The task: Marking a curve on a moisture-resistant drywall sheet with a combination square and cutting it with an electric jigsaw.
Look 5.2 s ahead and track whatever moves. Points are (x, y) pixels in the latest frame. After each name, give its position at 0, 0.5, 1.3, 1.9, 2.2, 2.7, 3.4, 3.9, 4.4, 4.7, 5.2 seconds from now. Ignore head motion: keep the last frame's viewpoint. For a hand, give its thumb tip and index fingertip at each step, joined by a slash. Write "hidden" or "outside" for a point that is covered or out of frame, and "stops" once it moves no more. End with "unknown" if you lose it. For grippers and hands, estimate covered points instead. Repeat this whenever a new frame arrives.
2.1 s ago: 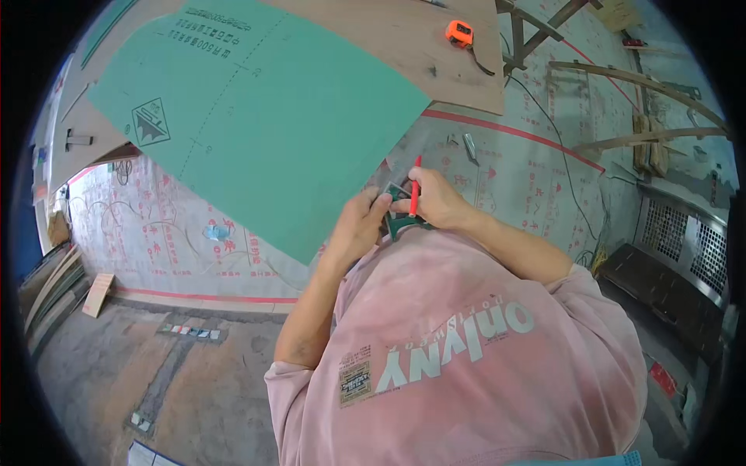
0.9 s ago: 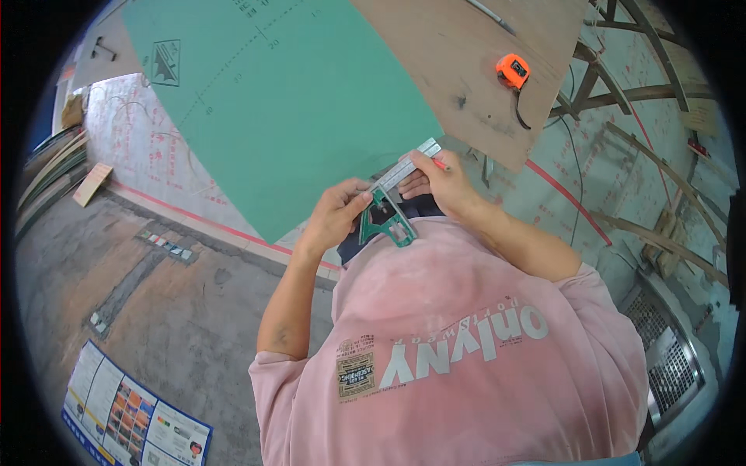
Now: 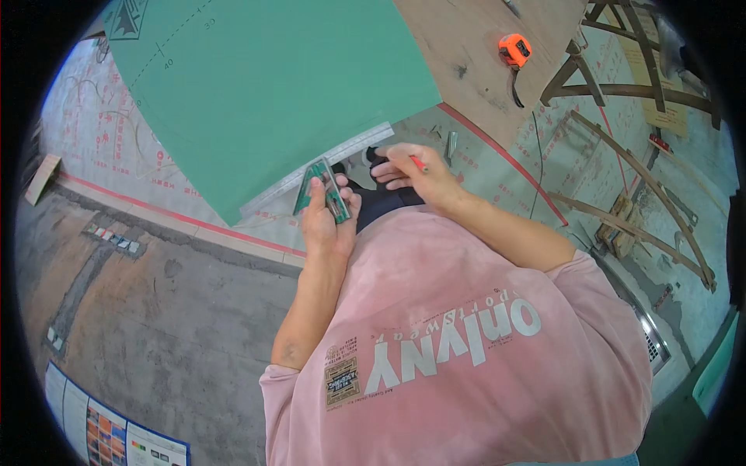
combination square with green head: (318, 174) (319, 165) (323, 160) (322, 158) (321, 159) (321, 158) (320, 158) (320, 157) (310, 166) (302, 173) (386, 149)
red pencil: (418, 163) (425, 121) (437, 135) (434, 138) (432, 142) (432, 144) (424, 146) (422, 149) (424, 150) (453, 165) (420, 184)
left hand: (312, 178)/(327, 175) (314, 170)/(325, 168) (322, 165)/(333, 163) stops
right hand: (391, 152)/(379, 157) (418, 117)/(405, 101) (410, 121)/(405, 113) (408, 125)/(405, 118) (407, 127)/(403, 120) (407, 128)/(404, 121) (404, 132)/(406, 126) (401, 132)/(400, 124) (402, 134)/(401, 126) (425, 142)/(415, 138) (395, 182)/(394, 176)

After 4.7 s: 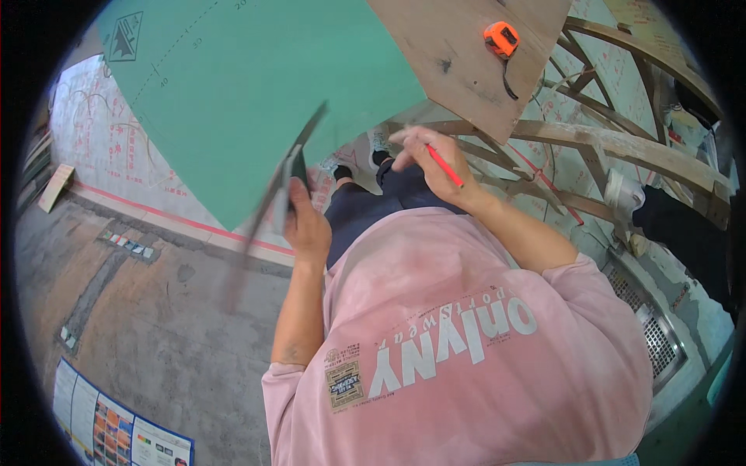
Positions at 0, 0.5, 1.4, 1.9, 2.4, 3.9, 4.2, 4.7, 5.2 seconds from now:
combination square with green head: (288, 178) (375, 151) (374, 145) (373, 146) (371, 145) (370, 144) (374, 143) (342, 141) (200, 178)
red pencil: (441, 163) (411, 185) (401, 173) (417, 174) (404, 160) (397, 152) (417, 176) (421, 168) (380, 118)
left hand: (285, 178)/(302, 167) (355, 168)/(367, 145) (350, 172)/(364, 143) (352, 173)/(364, 143) (353, 173)/(363, 144) (354, 172)/(364, 144) (353, 173)/(363, 143) (326, 158)/(325, 128) (195, 203)/(201, 174)
right hand: (408, 141)/(401, 138) (386, 184)/(385, 177) (385, 163)/(389, 147) (403, 152)/(405, 138) (386, 150)/(386, 133) (382, 140)/(381, 124) (399, 165)/(397, 152) (385, 159)/(366, 159) (348, 99)/(341, 96)

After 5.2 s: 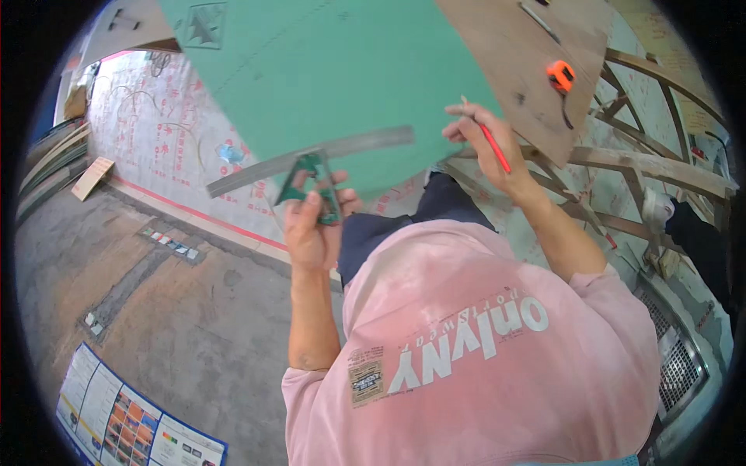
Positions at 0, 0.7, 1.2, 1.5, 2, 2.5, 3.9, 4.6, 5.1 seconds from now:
combination square with green head: (312, 170) (220, 170) (219, 146) (247, 160) (260, 163) stops
red pencil: (488, 137) (299, 184) (252, 169) (272, 192) (287, 189) (284, 189) (262, 112) (245, 73) (240, 74)
left hand: (310, 193)/(309, 168) (215, 175)/(230, 175) (211, 158)/(208, 140) (235, 160)/(238, 155) (247, 165)/(257, 153) (250, 160)/(259, 155) (249, 159)/(254, 159) stops
right hand: (467, 118)/(451, 115) (276, 179)/(280, 168) (235, 188)/(237, 146) (266, 198)/(265, 169) (284, 191)/(279, 168) (282, 194)/(276, 169) (244, 96)/(251, 87) (222, 91)/(236, 94) (220, 92)/(235, 95)

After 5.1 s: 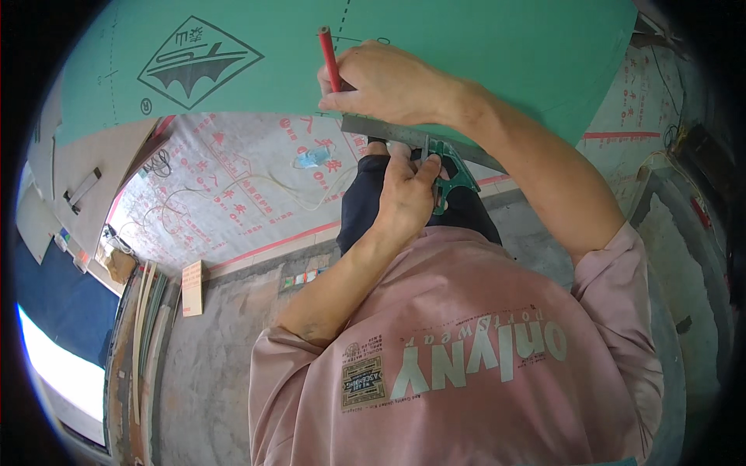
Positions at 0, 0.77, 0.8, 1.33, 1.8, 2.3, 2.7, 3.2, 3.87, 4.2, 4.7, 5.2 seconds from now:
combination square with green head: (441, 154) (443, 152) (443, 152) (452, 164) (403, 194) (368, 140) (361, 137) (371, 125) (367, 125) stops
red pencil: (331, 66) (335, 67) (334, 68) (470, 64) (530, 30) (431, 102) (391, 73) (352, 56) (349, 46) (346, 49) (345, 50) (342, 58)
left hand: (435, 156)/(434, 156) (437, 155)/(434, 155) (437, 155)/(434, 155) (441, 170)/(440, 167) (361, 271)/(444, 193) (375, 149)/(391, 134) (377, 141)/(386, 128) (385, 134)/(393, 115) (377, 137)/(387, 115) stops
right hand: (326, 108)/(346, 97) (328, 107)/(345, 97) (327, 108)/(345, 99) (416, 52)/(408, 56) (517, 39)/(484, 18) (416, 111)/(396, 96) (363, 90)/(344, 74) (330, 94)/(337, 87) (331, 89)/(345, 84) (332, 92)/(346, 85) (333, 95)/(345, 87) (333, 104)/(346, 96)

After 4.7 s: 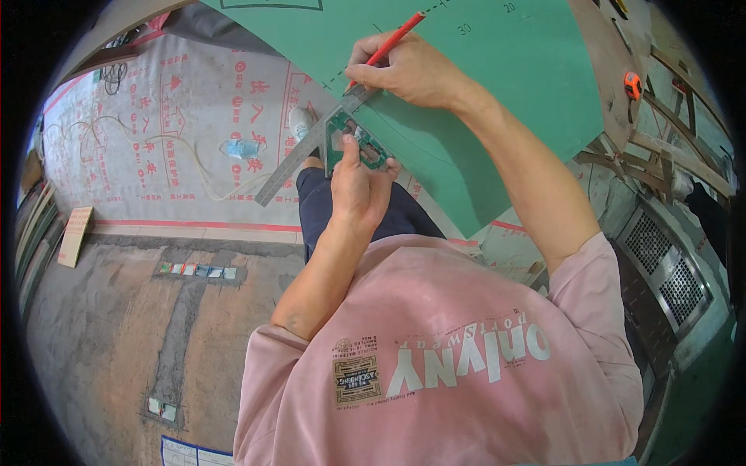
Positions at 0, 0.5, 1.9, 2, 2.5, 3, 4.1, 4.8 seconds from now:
combination square with green head: (342, 121) (341, 121) (340, 121) (341, 121) (338, 141) (459, 126) hidden hidden
red pencil: (386, 49) (380, 53) (376, 62) (371, 64) hidden hidden hidden hidden
left hand: (345, 137)/(364, 123) (346, 136)/(364, 123) (349, 138)/(365, 125) (348, 138)/(364, 124) (334, 154)/(350, 141) (242, 88)/(262, 94) outside unknown
right hand: (352, 76)/(360, 77) (347, 83)/(356, 84) (348, 86)/(360, 83) (346, 89)/(358, 85) (491, 82)/(486, 80) (432, 288)/(428, 281) (390, 269)/(391, 259) (353, 283)/(357, 276)

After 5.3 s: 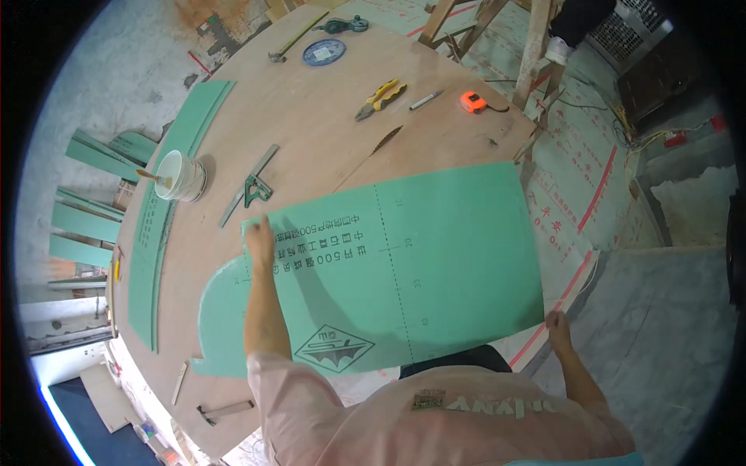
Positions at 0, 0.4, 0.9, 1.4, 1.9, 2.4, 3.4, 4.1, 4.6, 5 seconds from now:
green drywall sheet with curved end: (388, 268) (379, 271) (435, 292) (483, 311) (601, 313) (650, 228) (623, 81) (537, 2) outside outside
left hand: (264, 216)/(266, 231) (328, 364)/(329, 365) (344, 368)/(353, 347) (350, 398)/(352, 376) (641, 367)/(636, 337) (697, 267)/(695, 252) (640, 78)/(632, 71) outside outside outside
right hand: (547, 317)/(549, 314) (522, 272)/(515, 270) (590, 276)/(576, 270) (615, 289)/(600, 290) (608, 344)/(598, 345) (605, 359)/(594, 361) (670, 196)/(664, 204) (590, 62)/(595, 72) outside/(516, 7) outside

